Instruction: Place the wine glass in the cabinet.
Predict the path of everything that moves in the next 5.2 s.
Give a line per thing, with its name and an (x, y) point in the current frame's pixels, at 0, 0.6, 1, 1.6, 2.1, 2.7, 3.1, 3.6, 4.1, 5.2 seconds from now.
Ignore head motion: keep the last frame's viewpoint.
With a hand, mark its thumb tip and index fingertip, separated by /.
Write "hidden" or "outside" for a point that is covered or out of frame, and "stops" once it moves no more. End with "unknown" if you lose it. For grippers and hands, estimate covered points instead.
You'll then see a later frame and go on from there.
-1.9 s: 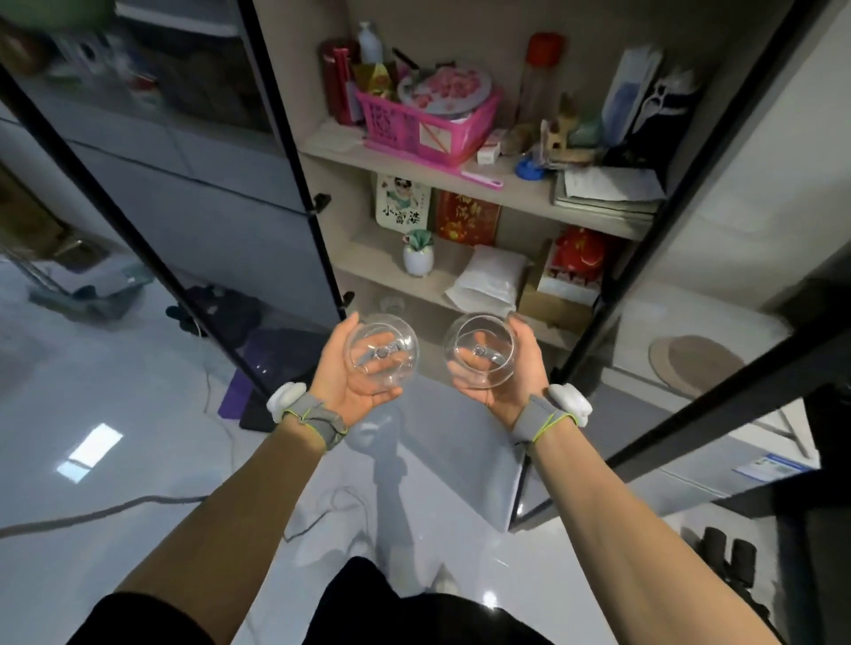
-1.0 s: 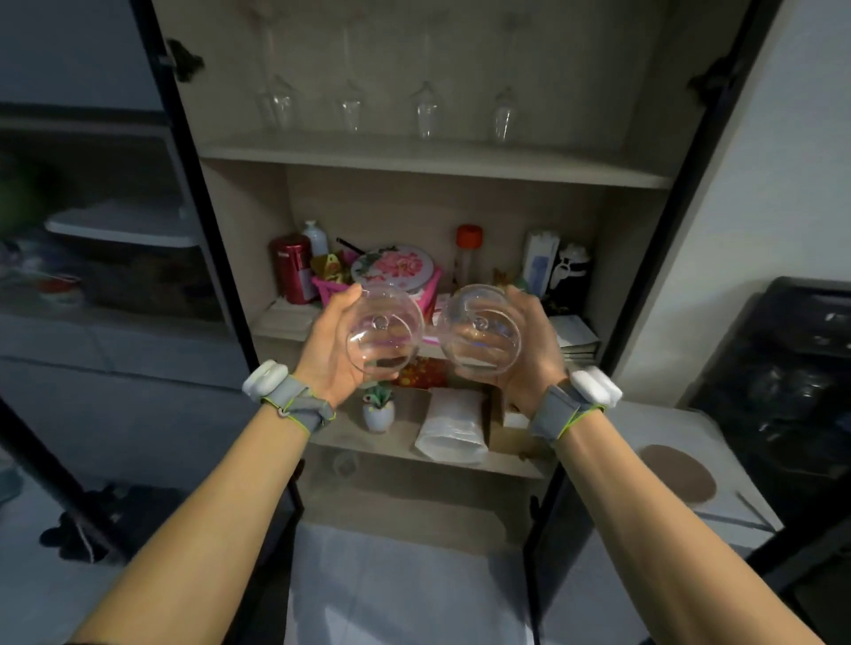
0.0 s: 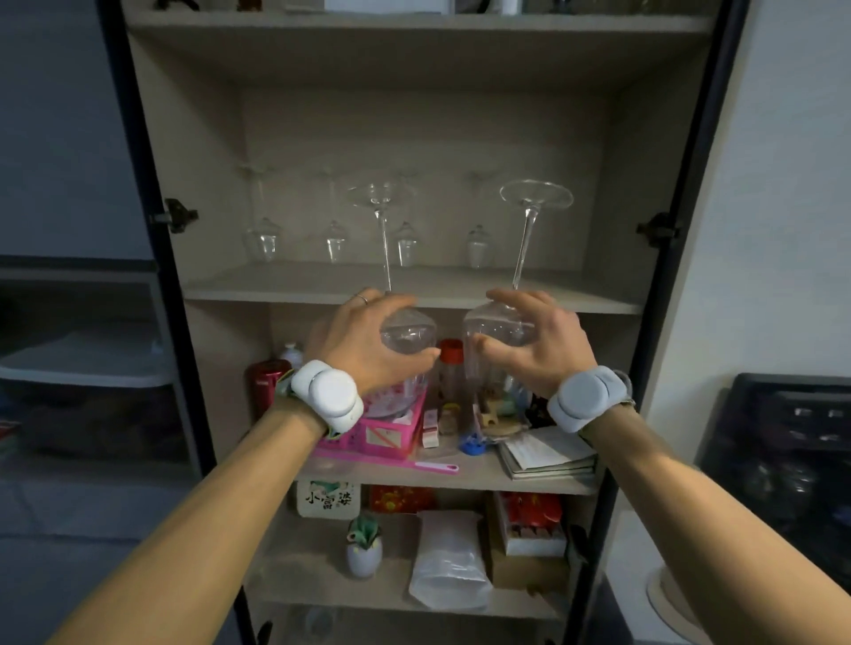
clear wine glass: (394, 313) (439, 226) (444, 219) (434, 224) (434, 225) (437, 226) (437, 228) (439, 218) stops
clear wine glass: (511, 306) (527, 226) (520, 219) (497, 224) (495, 224) (491, 224) (489, 226) (492, 228) (510, 222) (536, 224)
left hand: (440, 347)/(419, 294) (479, 256)/(460, 224) (477, 249)/(463, 219) (461, 254)/(451, 226) (459, 256)/(449, 228) (458, 260)/(452, 228) (457, 255)/(447, 225) (472, 268)/(474, 241) (499, 262)/(501, 233) (522, 252)/(527, 228)
right hand: (473, 336)/(485, 293) (496, 254)/(506, 223) (493, 250)/(501, 221) (475, 253)/(482, 227) (474, 257)/(482, 229) (470, 263)/(479, 229) (483, 241)/(500, 213) (505, 231)/(498, 239) (525, 237)/(519, 245) (547, 243)/(541, 245)

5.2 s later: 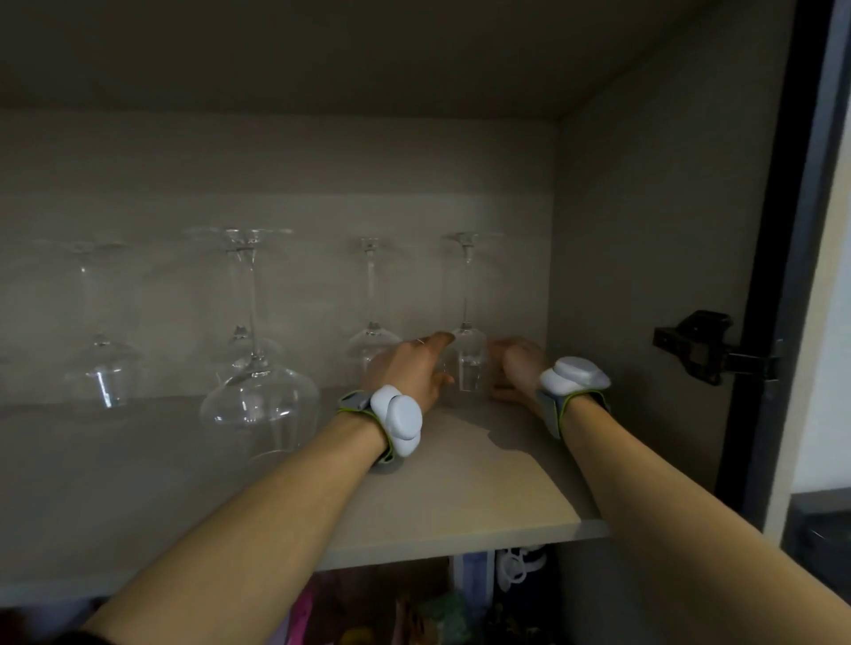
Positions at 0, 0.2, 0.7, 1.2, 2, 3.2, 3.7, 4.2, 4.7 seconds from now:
clear wine glass: (255, 356) (255, 356) (255, 356) (255, 356) (255, 356) (464, 332) (525, 333) (534, 332) (535, 332)
left hand: (448, 371)/(451, 328) (441, 370)/(446, 329) (430, 365)/(441, 326) (430, 367)/(441, 321) (314, 385)/(319, 354) (476, 385)/(454, 340) (530, 374)/(509, 338) (524, 378)/(517, 338) (486, 383)/(511, 348)
right hand: (488, 349)/(478, 354) (479, 334)/(476, 344) (473, 326)/(470, 346) (483, 327)/(486, 341) (395, 396)/(403, 354) (477, 395)/(491, 334) (540, 384)/(555, 337) (553, 386)/(558, 344) (561, 397)/(558, 358)

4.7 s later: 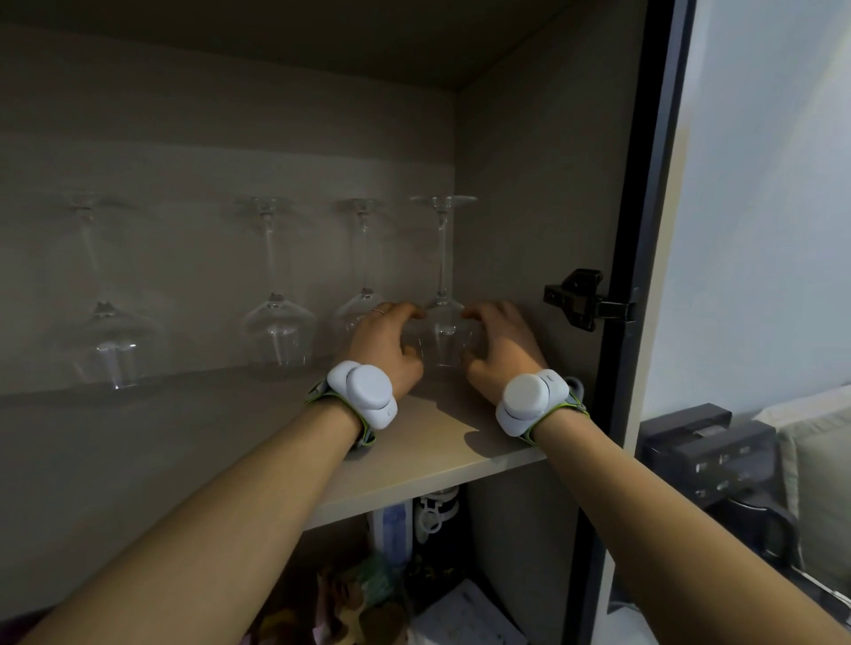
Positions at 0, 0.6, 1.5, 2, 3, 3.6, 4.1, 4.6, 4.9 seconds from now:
clear wine glass: (366, 287) (366, 287) (366, 287) (367, 285) (362, 285) (348, 290) stops
clear wine glass: (275, 293) (275, 293) (275, 293) (275, 293) (274, 293) (247, 295) (235, 296) stops
left hand: (400, 347)/(422, 312) (421, 361)/(440, 303) (430, 357)/(428, 297) (395, 356)/(407, 310) (306, 375)/(309, 314) (271, 388)/(281, 324) (262, 390)/(262, 328) (260, 389)/(253, 325) (231, 386)/(222, 324)
right hand: (469, 354)/(465, 319) (474, 352)/(466, 317) (451, 334)/(455, 298) (442, 350)/(440, 290) (363, 367)/(345, 307) (327, 360)/(329, 308) (330, 361)/(326, 309) (321, 367)/(325, 307) (297, 376)/(296, 305)

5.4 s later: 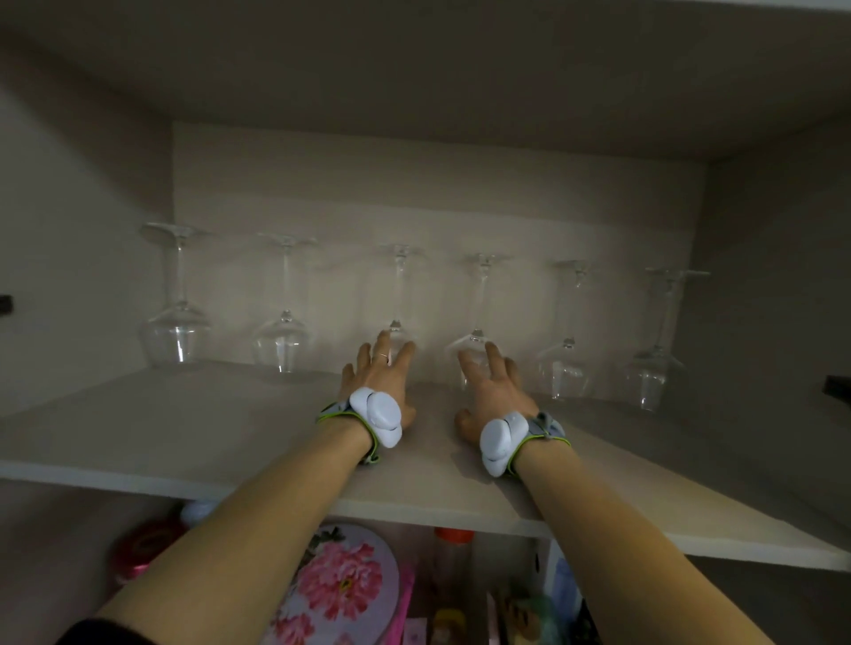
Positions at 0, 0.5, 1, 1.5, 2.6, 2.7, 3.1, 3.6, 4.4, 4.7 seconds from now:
clear wine glass: (396, 321) (382, 320) (379, 318) (379, 320) (368, 319) stops
left hand: (400, 401)/(410, 340) (376, 396)/(393, 342) (373, 396)/(380, 331) (304, 391)/(301, 332) (378, 390)/(396, 342) (404, 394)/(421, 347) (469, 401)/(492, 349) (471, 402)/(488, 348) (472, 410)/(493, 351) (470, 410)/(489, 348)
right hand: (464, 409)/(461, 347) (442, 410)/(448, 348) (440, 407)/(449, 344) (362, 396)/(365, 338) (434, 394)/(445, 339) (461, 397)/(472, 342) (545, 406)/(550, 359) (540, 411)/(547, 354) (534, 404)/(540, 353) (533, 411)/(544, 352)

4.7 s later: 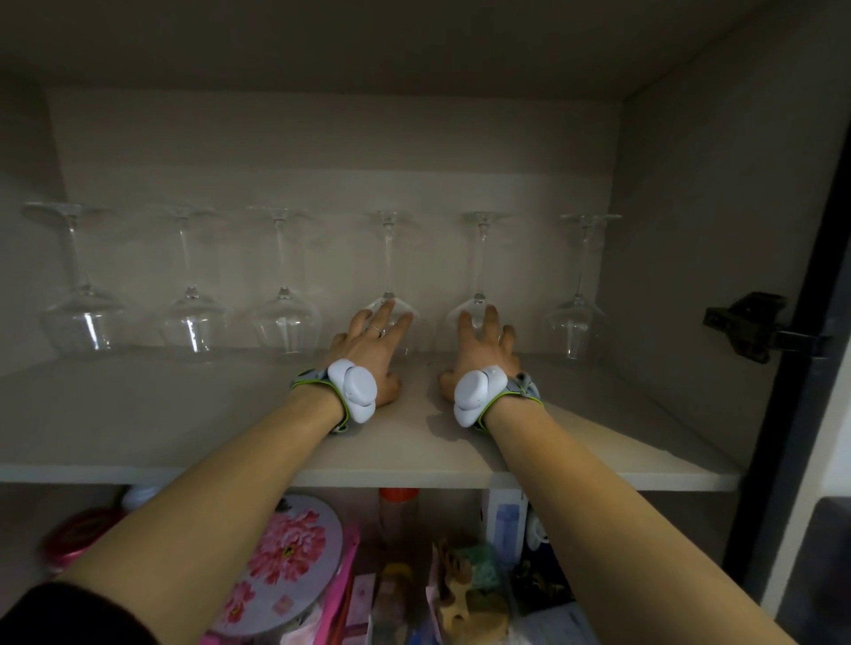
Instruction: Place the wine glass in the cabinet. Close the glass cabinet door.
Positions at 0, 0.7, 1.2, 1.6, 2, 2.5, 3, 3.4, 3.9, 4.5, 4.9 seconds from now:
left hand: (388, 372)/(405, 309) (387, 387)/(392, 370) (433, 377)/(443, 347) (445, 363)/(456, 315) (462, 350)/(472, 313) (463, 363)/(468, 313) (446, 393)/(456, 370) (397, 478)/(412, 462) outside outside outside
right hand: (453, 368)/(463, 310) (445, 403)/(460, 370) (458, 388)/(476, 333) (486, 381)/(497, 316) (495, 371)/(511, 310) (491, 371)/(510, 310) (486, 399)/(495, 367) (477, 471)/(499, 442) outside outside unknown

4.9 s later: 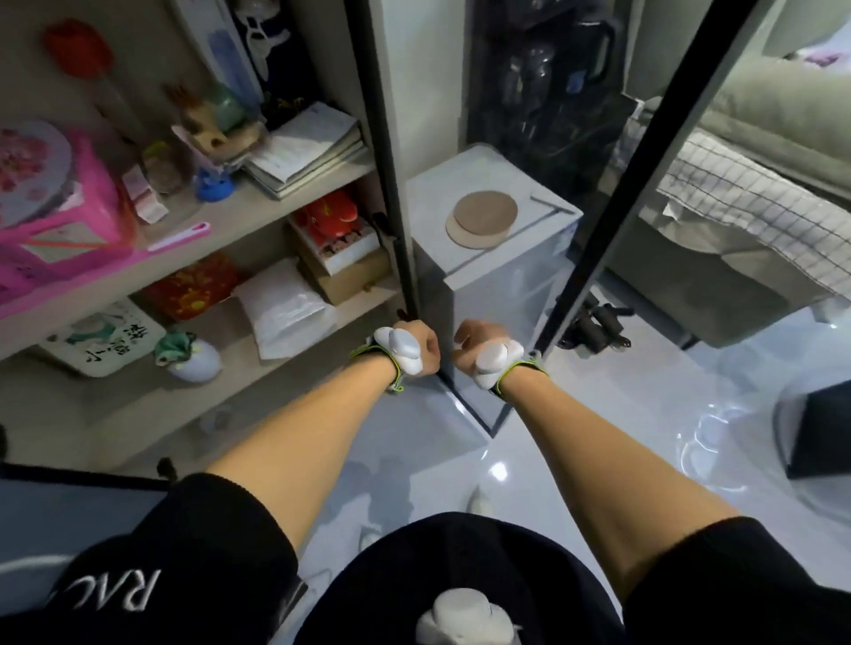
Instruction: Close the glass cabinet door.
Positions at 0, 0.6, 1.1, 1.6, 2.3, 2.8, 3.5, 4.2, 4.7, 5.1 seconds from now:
black-framed glass cabinet door: (512, 186) (512, 186) (513, 229) (439, 259) (262, 261) (173, 223) (170, 186) (174, 179) (163, 174) (163, 173)
left hand: (432, 359)/(433, 362) (501, 383)/(505, 389) (485, 398)/(473, 405) (409, 407)/(408, 402) (292, 423)/(292, 427) (216, 435)/(221, 447) (205, 393)/(210, 406) (189, 380)/(195, 394) (194, 377)/(203, 384) (189, 376)/(197, 383)
right hand: (458, 354)/(460, 346) (552, 359)/(557, 343) (520, 362)/(527, 346) (447, 398)/(475, 388) (317, 407)/(333, 398) (235, 379)/(257, 375) (205, 347)/(228, 351) (192, 328)/(216, 329) stops

